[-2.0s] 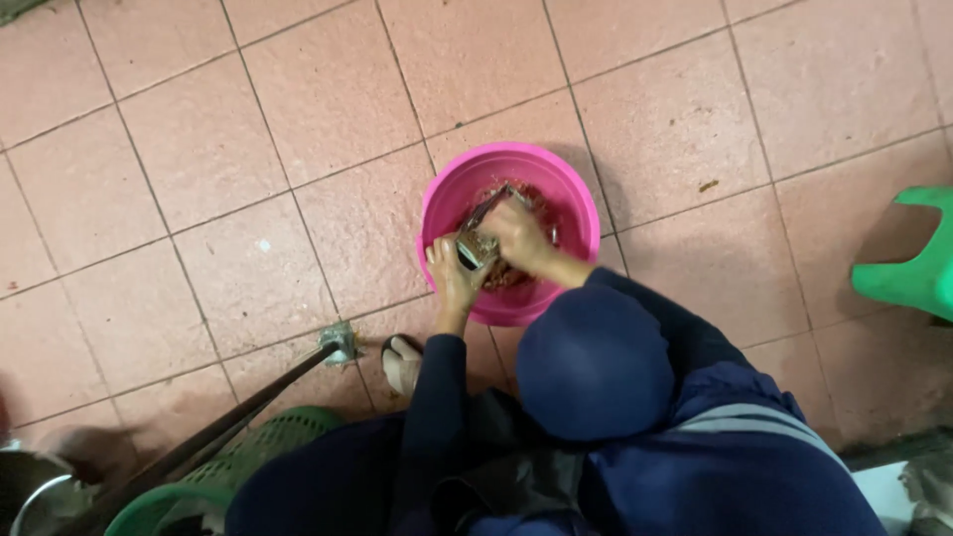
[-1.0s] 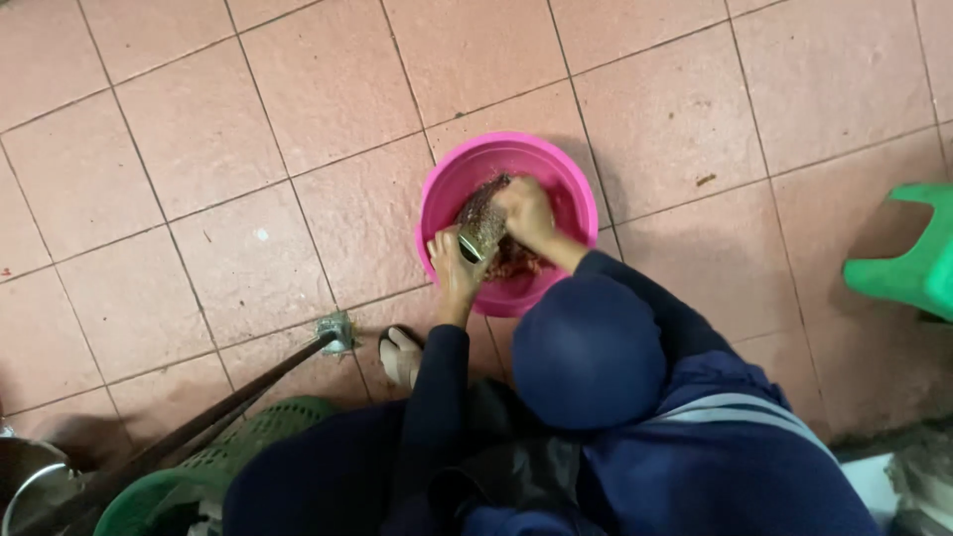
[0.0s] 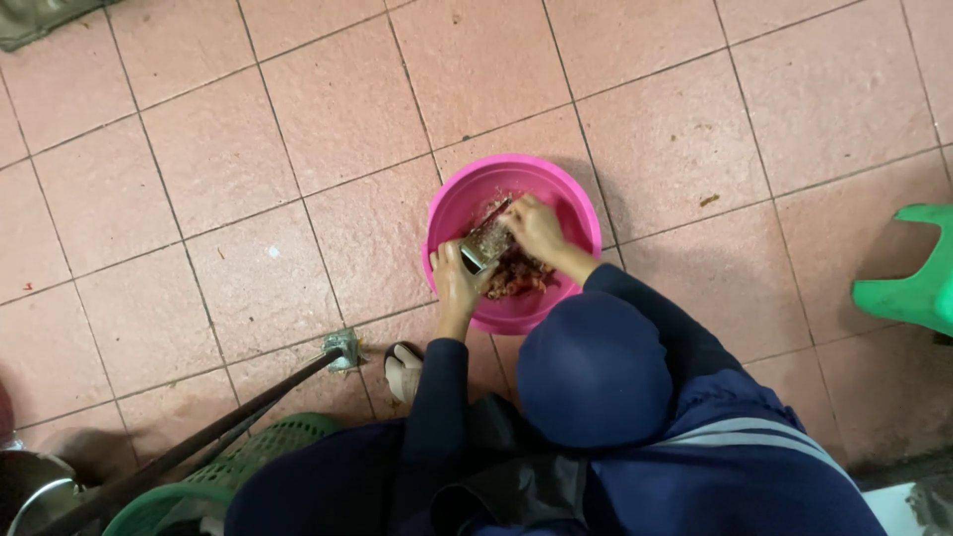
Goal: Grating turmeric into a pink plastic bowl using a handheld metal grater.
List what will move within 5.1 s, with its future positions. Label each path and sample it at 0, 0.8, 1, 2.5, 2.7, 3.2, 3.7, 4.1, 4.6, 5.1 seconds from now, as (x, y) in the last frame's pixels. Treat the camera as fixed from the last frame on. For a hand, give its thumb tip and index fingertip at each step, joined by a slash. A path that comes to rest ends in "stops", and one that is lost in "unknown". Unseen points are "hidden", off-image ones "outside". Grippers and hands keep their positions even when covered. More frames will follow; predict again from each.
small piece of turmeric root: (505, 217) (505, 219) (503, 218) (502, 236) (496, 239) (517, 217) (491, 247) (511, 221) (516, 221) (490, 247)
right hand: (500, 216)/(508, 213) (509, 226)/(501, 211) (506, 224)/(499, 211) (499, 232)/(499, 234) (497, 232)/(496, 237) (512, 218)/(518, 219) (489, 242)/(494, 247) (509, 220)/(513, 222) (520, 220)/(513, 217) (490, 236)/(487, 235)

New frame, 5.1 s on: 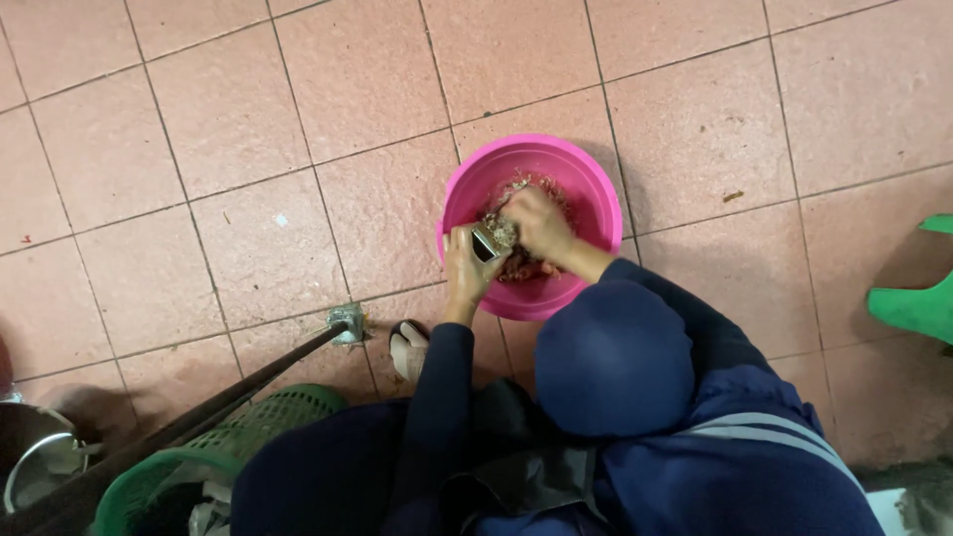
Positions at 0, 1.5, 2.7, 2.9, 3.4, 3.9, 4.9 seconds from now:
small piece of turmeric root: (506, 225) (504, 228) (512, 221) (527, 210) (507, 231) (523, 201) (524, 201)
right hand: (508, 214)/(505, 212) (502, 228)/(500, 231) (514, 221)/(510, 218) (526, 211)/(524, 208) (507, 231)/(512, 238) (523, 210)/(526, 205) (523, 199)/(526, 200)

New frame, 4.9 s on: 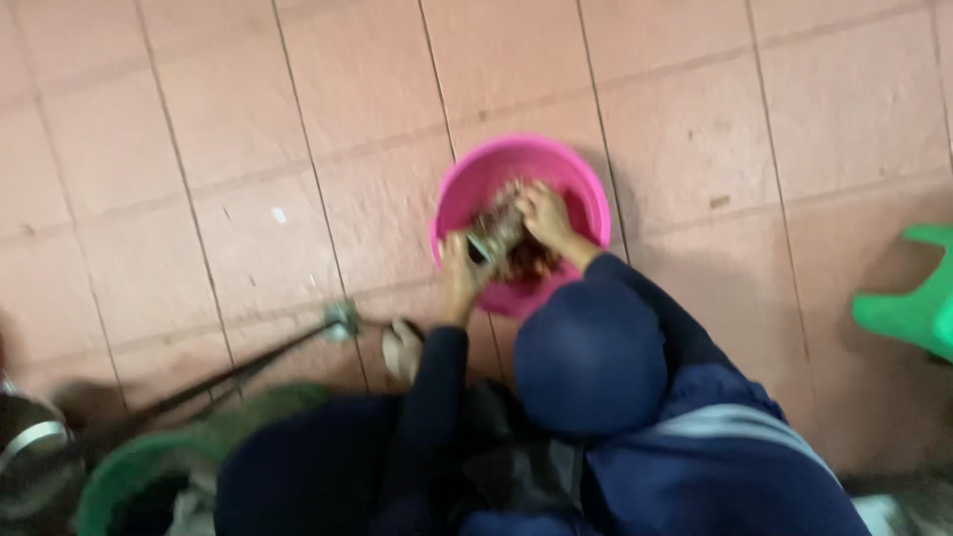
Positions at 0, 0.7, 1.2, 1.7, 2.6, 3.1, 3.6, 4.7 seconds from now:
small piece of turmeric root: (521, 204) (518, 205) (526, 186) (507, 226) (515, 218) (500, 236) (526, 205) (517, 212)
right hand: (520, 202)/(523, 204) (513, 205)/(517, 206) (531, 180)/(519, 177) (511, 223)/(508, 217) (511, 219)/(514, 219) (497, 235)/(496, 233) (523, 206)/(524, 206) (515, 211)/(515, 206)

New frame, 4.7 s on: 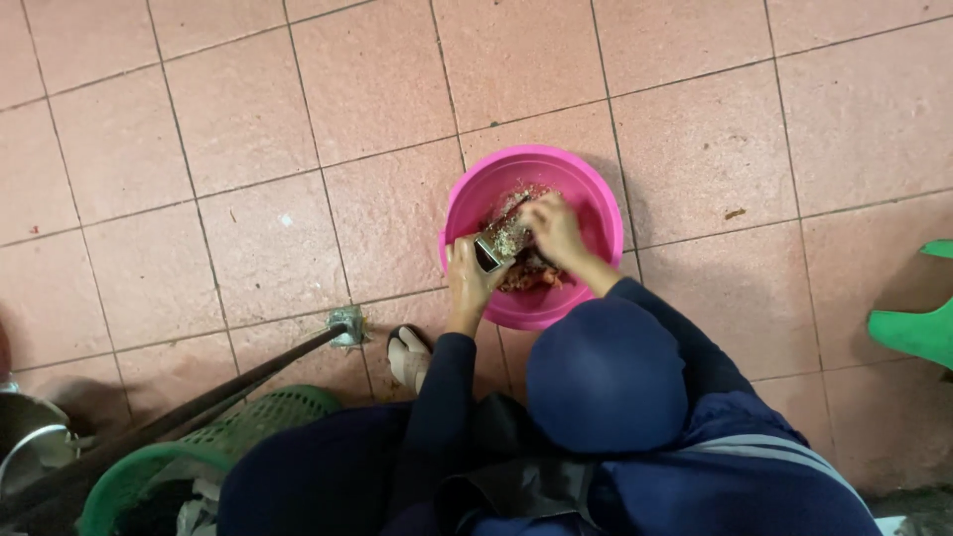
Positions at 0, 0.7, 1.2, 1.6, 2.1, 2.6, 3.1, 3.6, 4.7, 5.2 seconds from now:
small piece of turmeric root: (524, 217) (506, 246) (533, 217) (503, 241) (532, 212) (524, 228) (513, 239) (534, 215) (526, 215) (513, 235)
right hand: (521, 217)/(522, 212) (501, 240)/(500, 237) (534, 219)/(528, 217) (507, 237)/(497, 232) (534, 212)/(527, 205) (528, 218)/(525, 222) (512, 229)/(514, 236) (533, 213)/(531, 214) (529, 216)/(531, 218) (514, 224)/(519, 232)

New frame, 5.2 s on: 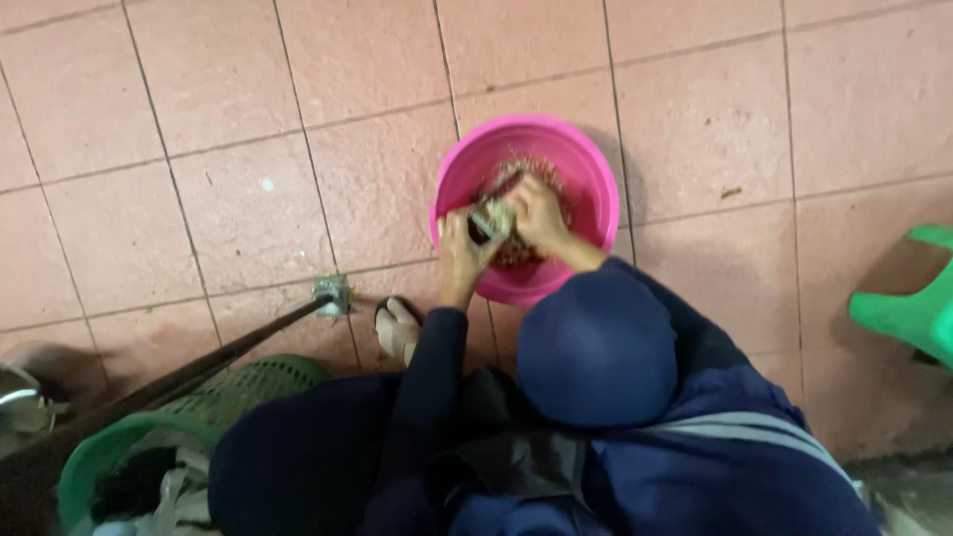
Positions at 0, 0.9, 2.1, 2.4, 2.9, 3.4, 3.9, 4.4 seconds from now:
small piece of turmeric root: (508, 208) (527, 179) (513, 197) (519, 188) (501, 210) (533, 185) (501, 210) (497, 209)
right hand: (510, 197)/(514, 205) (523, 177)/(523, 177) (517, 197)/(513, 192) (524, 184)/(522, 191) (498, 207)/(506, 214) (535, 185)/(537, 189) (503, 208)/(506, 214) (494, 205)/(495, 207)

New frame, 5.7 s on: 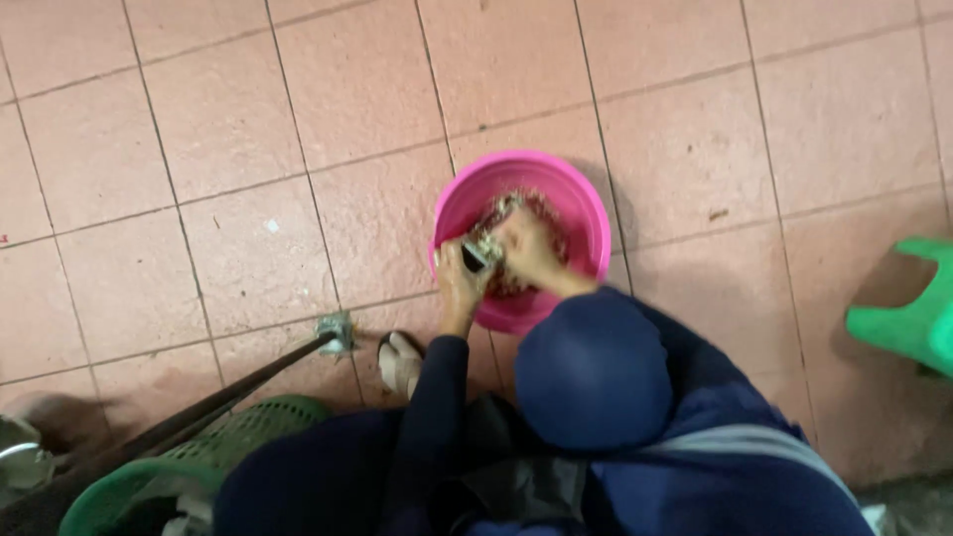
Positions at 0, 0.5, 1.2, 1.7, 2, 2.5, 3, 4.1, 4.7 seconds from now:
small piece of turmeric root: (497, 237) (520, 209) (510, 218) (506, 211) (493, 225) (521, 203) (514, 213) (496, 234) (494, 226)
right hand: (498, 235)/(504, 239) (517, 208)/(522, 212) (508, 215)/(509, 209) (505, 211)/(508, 210) (486, 221)/(492, 222) (518, 207)/(518, 203) (511, 212)/(515, 203) (489, 231)/(492, 233) (491, 226)/(496, 229)

